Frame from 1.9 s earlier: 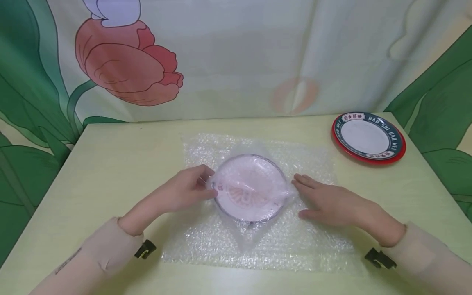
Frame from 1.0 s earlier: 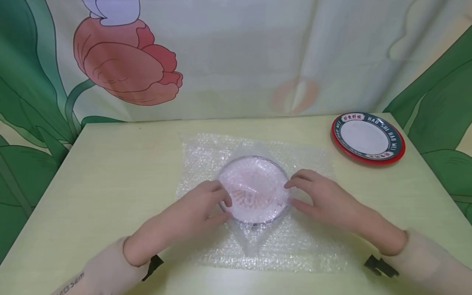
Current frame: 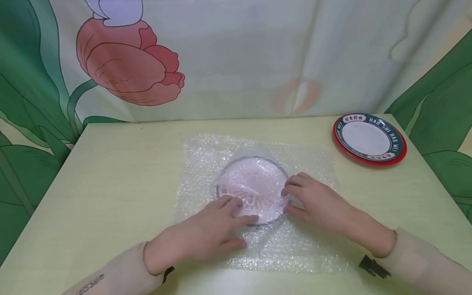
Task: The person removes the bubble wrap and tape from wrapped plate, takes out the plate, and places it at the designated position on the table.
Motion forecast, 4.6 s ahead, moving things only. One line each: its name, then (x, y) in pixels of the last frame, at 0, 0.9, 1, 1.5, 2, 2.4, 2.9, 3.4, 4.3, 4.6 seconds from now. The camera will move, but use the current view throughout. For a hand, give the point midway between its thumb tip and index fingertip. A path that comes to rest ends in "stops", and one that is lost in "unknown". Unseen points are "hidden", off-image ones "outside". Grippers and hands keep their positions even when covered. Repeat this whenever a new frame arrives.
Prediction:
left hand: (246, 222) (253, 225) (253, 225) (251, 225) (252, 224) (251, 224) (251, 224) (251, 224) (233, 182) (231, 175)
right hand: (273, 196) (274, 195) (274, 194) (275, 195) (274, 192) (277, 190) (275, 184) (277, 180) stops

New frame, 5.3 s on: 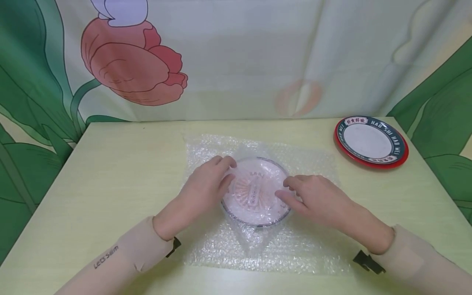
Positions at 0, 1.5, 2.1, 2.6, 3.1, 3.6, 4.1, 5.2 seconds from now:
left hand: (229, 170) (215, 166) (215, 171) (221, 180) (227, 183) (232, 178) (233, 176) (208, 194)
right hand: (271, 186) (272, 190) (272, 192) (272, 194) stops

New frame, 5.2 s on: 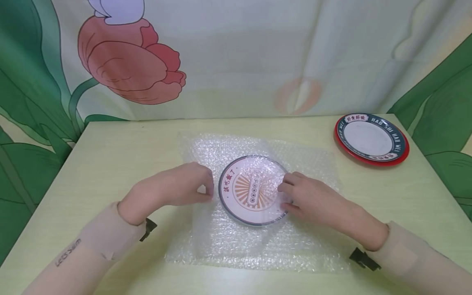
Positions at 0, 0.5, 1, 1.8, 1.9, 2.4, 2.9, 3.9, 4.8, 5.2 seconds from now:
left hand: (208, 193) (197, 196) (195, 197) (221, 191) (221, 192) (222, 188) (219, 184) (212, 191) unknown
right hand: (272, 195) (272, 196) (272, 196) (271, 196) (271, 196) (272, 195) (272, 193) (278, 182) (290, 172) (294, 173)

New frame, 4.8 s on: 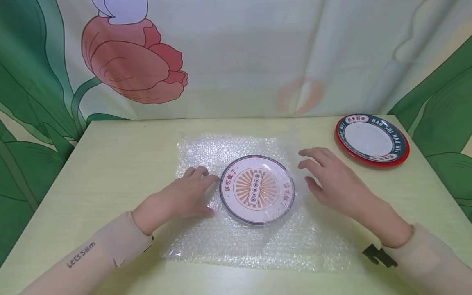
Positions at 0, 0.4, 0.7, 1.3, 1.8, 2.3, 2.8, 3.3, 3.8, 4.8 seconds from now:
right hand: (291, 172) (295, 173) (293, 176) (284, 182) (281, 176) (284, 171) (290, 167) (297, 164) (304, 179) (313, 210)

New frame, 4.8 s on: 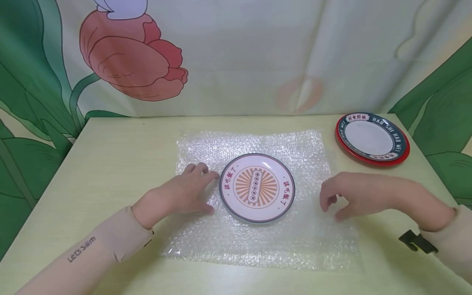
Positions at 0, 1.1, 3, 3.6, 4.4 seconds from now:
white plate with orange sunburst: (257, 188) (257, 188) (257, 188) (257, 188) (269, 185)
right hand: (313, 209) (306, 216) (274, 171) (275, 172) (287, 170)

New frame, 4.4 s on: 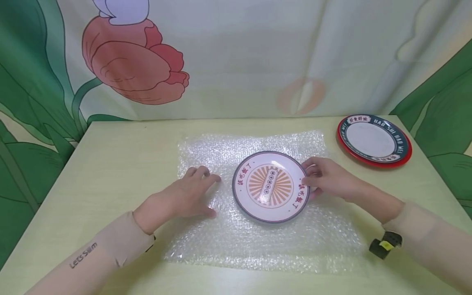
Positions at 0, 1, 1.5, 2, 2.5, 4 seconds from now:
white plate with orange sunburst: (271, 187) (320, 149) (345, 139) (365, 135) (375, 136) (376, 138)
right hand: (288, 172) (333, 150) (353, 146) (369, 146) (381, 146) (383, 150)

